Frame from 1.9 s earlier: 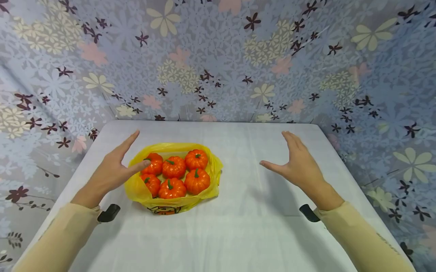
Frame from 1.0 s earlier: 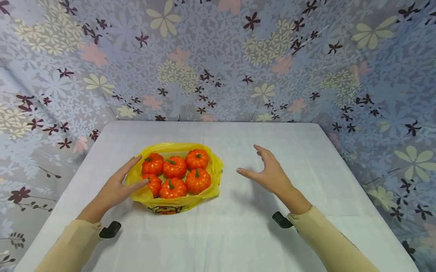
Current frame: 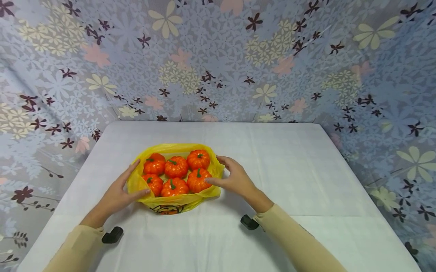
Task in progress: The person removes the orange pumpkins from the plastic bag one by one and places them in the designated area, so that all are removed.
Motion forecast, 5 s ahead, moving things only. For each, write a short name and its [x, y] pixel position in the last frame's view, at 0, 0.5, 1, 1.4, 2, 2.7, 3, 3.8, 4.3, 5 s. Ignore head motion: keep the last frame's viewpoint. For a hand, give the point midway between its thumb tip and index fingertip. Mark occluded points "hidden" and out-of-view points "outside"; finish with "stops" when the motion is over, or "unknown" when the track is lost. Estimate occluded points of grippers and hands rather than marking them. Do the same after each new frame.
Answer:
small orange pumpkin: [200, 181] [200, 181] [200, 181] [199, 180] [202, 174] [214, 162] [222, 159] [262, 157] [284, 158] [294, 162]
right hand: [217, 167] [210, 173] [206, 176] [205, 179] [209, 171] [219, 160] [227, 157] [267, 154] [290, 156] [301, 159]

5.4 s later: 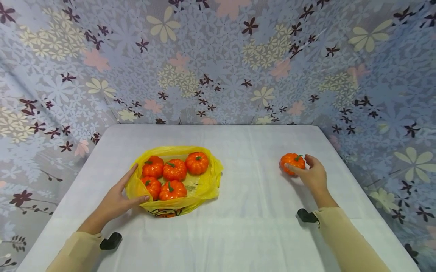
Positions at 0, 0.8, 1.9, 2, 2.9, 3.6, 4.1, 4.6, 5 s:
right hand: [302, 159] [298, 142] [247, 145] [244, 146] [221, 152] [207, 161] stops

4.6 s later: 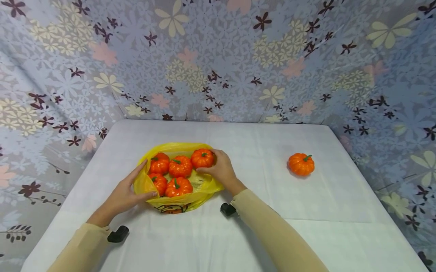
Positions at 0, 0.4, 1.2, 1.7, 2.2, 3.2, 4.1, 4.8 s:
small orange pumpkin: [203, 159] [205, 157] [208, 150] [221, 146] [241, 151] [264, 159] [271, 162] [271, 163]
right hand: [209, 159] [211, 157] [215, 150] [227, 146] [247, 151] [269, 159] [276, 160] [276, 148]

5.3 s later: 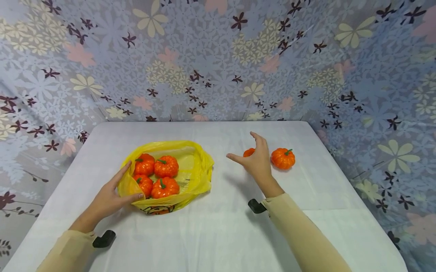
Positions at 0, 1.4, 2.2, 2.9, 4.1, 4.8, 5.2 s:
small orange pumpkin: [165, 188] [165, 188] [165, 188] [165, 191] [166, 189] [177, 170] [193, 160]
right hand: [245, 143] [203, 161] [184, 173] [175, 185] [173, 186] [185, 168] [200, 158]

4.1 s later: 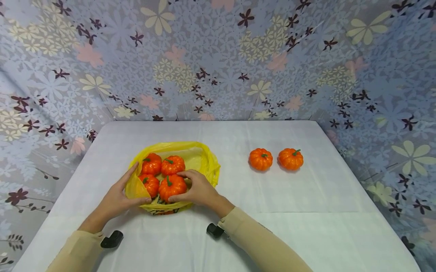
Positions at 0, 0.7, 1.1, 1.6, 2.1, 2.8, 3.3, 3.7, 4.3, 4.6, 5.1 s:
small orange pumpkin: [172, 188] [183, 169] [198, 159] [214, 156] [226, 157] [235, 157] [238, 158] stops
right hand: [179, 186] [190, 167] [206, 157] [221, 154] [233, 155] [242, 156] [244, 157] [243, 160] [241, 151] [231, 151] [220, 155]

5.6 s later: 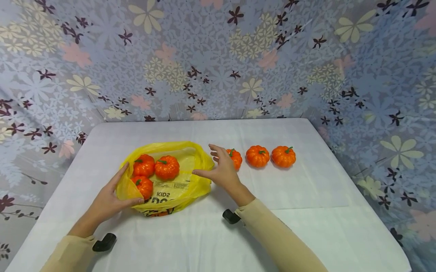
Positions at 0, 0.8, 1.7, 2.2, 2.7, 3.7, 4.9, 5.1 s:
small orange pumpkin: [166, 168] [166, 168] [166, 168] [166, 168] [167, 167] [169, 168] [190, 163] [197, 164]
right hand: [207, 157] [198, 160] [183, 164] [178, 166] [175, 167] [177, 168] [200, 163] [207, 164]

